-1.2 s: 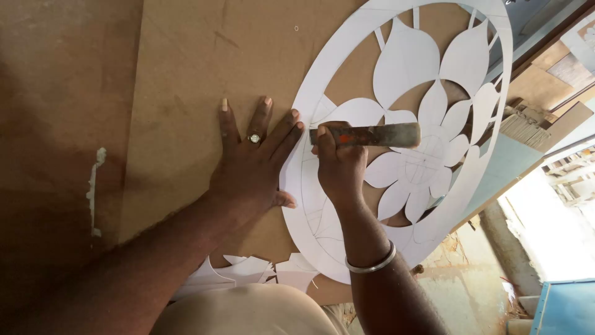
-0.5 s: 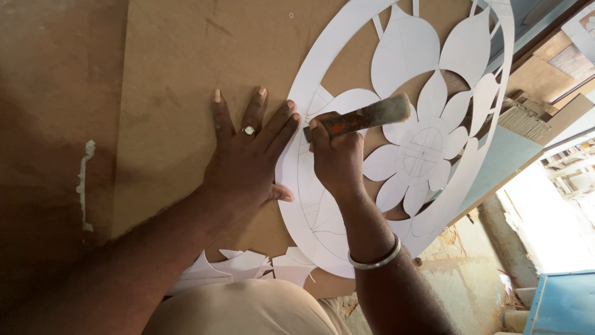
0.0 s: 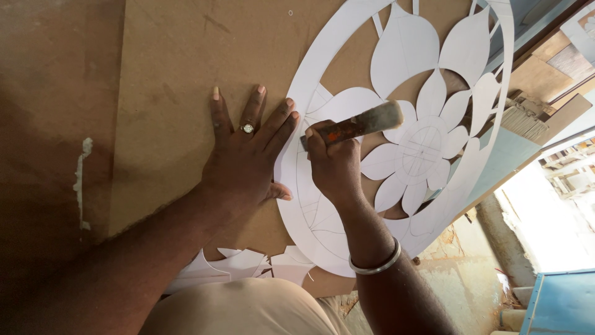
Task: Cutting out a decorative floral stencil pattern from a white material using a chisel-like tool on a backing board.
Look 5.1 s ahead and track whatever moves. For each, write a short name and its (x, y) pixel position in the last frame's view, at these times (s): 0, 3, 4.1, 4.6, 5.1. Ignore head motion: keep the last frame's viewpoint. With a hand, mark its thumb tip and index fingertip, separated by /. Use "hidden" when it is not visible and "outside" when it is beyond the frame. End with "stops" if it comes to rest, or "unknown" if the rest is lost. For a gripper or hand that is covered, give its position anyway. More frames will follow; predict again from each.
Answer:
flat metal chisel blade with orange mark: (353, 127) hidden hidden (337, 134) (333, 130)
round white floral stencil: (405, 132) (320, 8) (273, 5) (283, 48) (284, 52)
left hand: (288, 199)/(292, 116) (254, 161)/(263, 126) (251, 159)/(265, 121) (248, 162)/(260, 126) (247, 161)/(259, 119)

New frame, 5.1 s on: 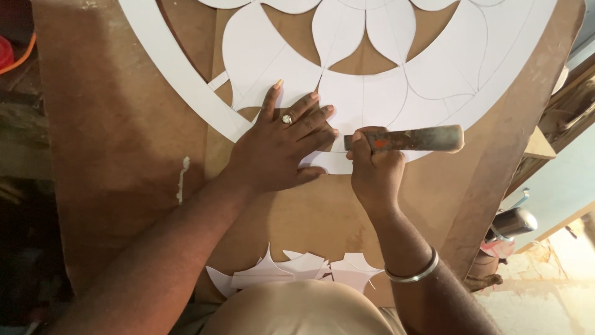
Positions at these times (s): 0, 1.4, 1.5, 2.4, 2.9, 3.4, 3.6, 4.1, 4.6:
flat metal chisel blade with orange mark: (404, 140) (402, 137) (403, 135) (395, 134) (389, 141) (430, 141) (415, 113) (389, 89) (385, 88)
round white floral stencil: (351, 70) (347, 68) (348, 67) (349, 76) (348, 64) (352, 32) (352, 31) (350, 46) (351, 47)
left hand: (318, 174)/(329, 134) (319, 174)/(328, 132) (319, 174)/(328, 131) (320, 172)/(328, 130) (318, 170)/(328, 130) (314, 155)/(329, 112) (320, 155)/(328, 122) stops
right hand: (358, 136)/(354, 140) (354, 133)/(352, 137) (354, 131)/(351, 136) (352, 141)/(346, 145) (347, 145)/(345, 149) (379, 129)/(376, 125) (363, 114)/(363, 112) (344, 107)/(347, 107) (342, 107)/(347, 106)

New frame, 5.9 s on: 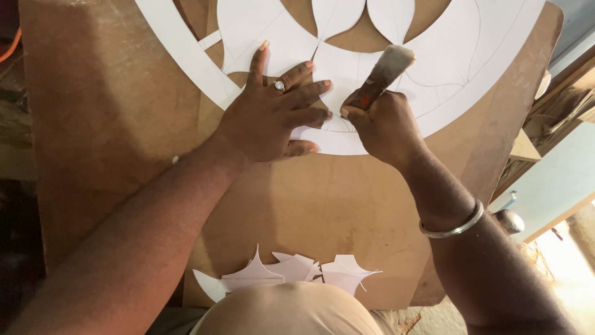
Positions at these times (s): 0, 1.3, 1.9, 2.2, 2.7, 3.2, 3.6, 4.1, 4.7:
flat metal chisel blade with orange mark: (377, 82) (392, 92) (396, 97) (394, 97) (403, 123) (397, 139) stops
round white floral stencil: (347, 57) (345, 55) (344, 57) (344, 56) (344, 40) (338, 19) (338, 16) (336, 18) (333, 19)
small white triangular cutout piece: hidden hidden hidden (333, 125) (333, 125) (326, 126) (315, 108) (302, 84) hidden
left hand: (312, 153)/(321, 115) (312, 154)/(316, 118) (312, 154)/(317, 117) (313, 153)/(318, 117) (309, 154)/(323, 113) (322, 135)/(320, 112) (325, 126)/(320, 109) (319, 129)/(316, 113) (312, 220)/(316, 209)
right hand: (345, 110)/(350, 112) (351, 119)/(357, 127) (354, 121)/(355, 128) (353, 122)/(355, 132) (352, 132)/(354, 134) (341, 137)/(341, 134) (347, 139)/(346, 133) stops

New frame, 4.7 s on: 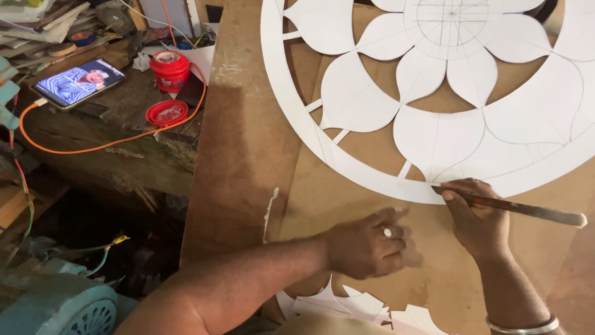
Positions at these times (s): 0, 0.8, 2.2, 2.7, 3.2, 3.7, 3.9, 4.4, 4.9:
flat metal chisel blade with orange mark: (509, 207) (514, 208) (525, 217) (527, 222) (527, 223) (528, 222) (528, 223) (539, 227) (560, 247)
round white floral stencil: (440, 81) (445, 85) (429, 83) (427, 88) (428, 89) (429, 89) (429, 89) (425, 91) (396, 114)
left hand: (395, 268)/(400, 257) (396, 196)/(404, 170) (407, 217)/(418, 179) (407, 219)/(416, 188) (410, 220)/(413, 193) (413, 227)/(406, 203) (414, 228)/(407, 203) (404, 226)/(416, 202) (421, 215)/(432, 182)
right hand: (445, 193)/(443, 188) (449, 193)/(448, 188) (463, 202)/(461, 196) (471, 205)/(470, 199) (467, 204)/(468, 199) (467, 203)/(467, 199) (468, 204)/(467, 200) (470, 206)/(468, 201) (495, 213)/(494, 207)

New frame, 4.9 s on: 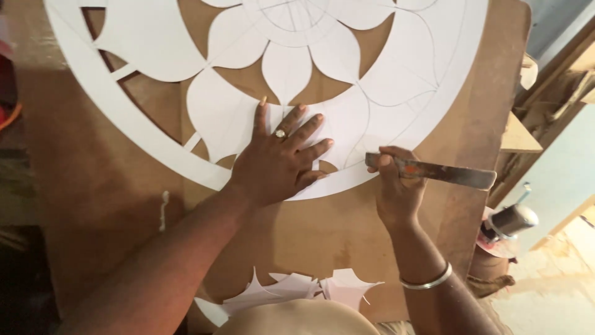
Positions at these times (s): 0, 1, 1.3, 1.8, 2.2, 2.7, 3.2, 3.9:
flat metal chisel blade with orange mark: (431, 171) (408, 159) (407, 157) (406, 155) (405, 154) (406, 146) (404, 145) (399, 147)
round white floral stencil: (279, 79) (265, 84) stops
left hand: (325, 177)/(327, 143) (322, 197)/(338, 165) (323, 186)/(328, 152) (322, 181)/(325, 144) (321, 181)/(324, 144) stops
right hand: (383, 157)/(381, 152) (363, 148)/(360, 146) (363, 147)/(359, 146) (362, 144)/(358, 145) (362, 144)/(358, 144) (361, 141)/(356, 144) (359, 142)/(353, 146) (357, 147)/(349, 152)

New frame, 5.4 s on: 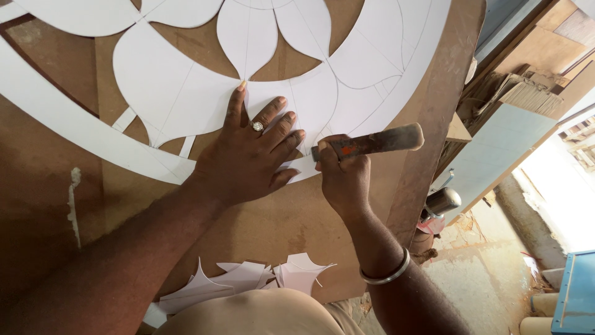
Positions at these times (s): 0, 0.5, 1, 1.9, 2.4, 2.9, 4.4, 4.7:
flat metal chisel blade with orange mark: (368, 144) (366, 145) (359, 149) (356, 121) (355, 118) (346, 98) (339, 107) (366, 126)
round white floral stencil: (239, 69) (238, 69) (238, 67) (252, 59) (249, 59) (250, 64) (247, 66) (252, 57)
left hand: (297, 172)/(296, 132) (297, 173)/(297, 132) (295, 168)/(297, 128) (270, 147)/(280, 94) (282, 140)/(283, 79) (283, 139)/(283, 77) (282, 144)/(281, 79) (284, 153)/(289, 100)
right hand: (328, 149)/(319, 150) (322, 147)/(317, 152) (318, 152)/(316, 152) (308, 126)/(306, 128) (306, 122)/(305, 124) (302, 117)/(304, 124) (306, 135)/(309, 138) (315, 141)/(314, 140)

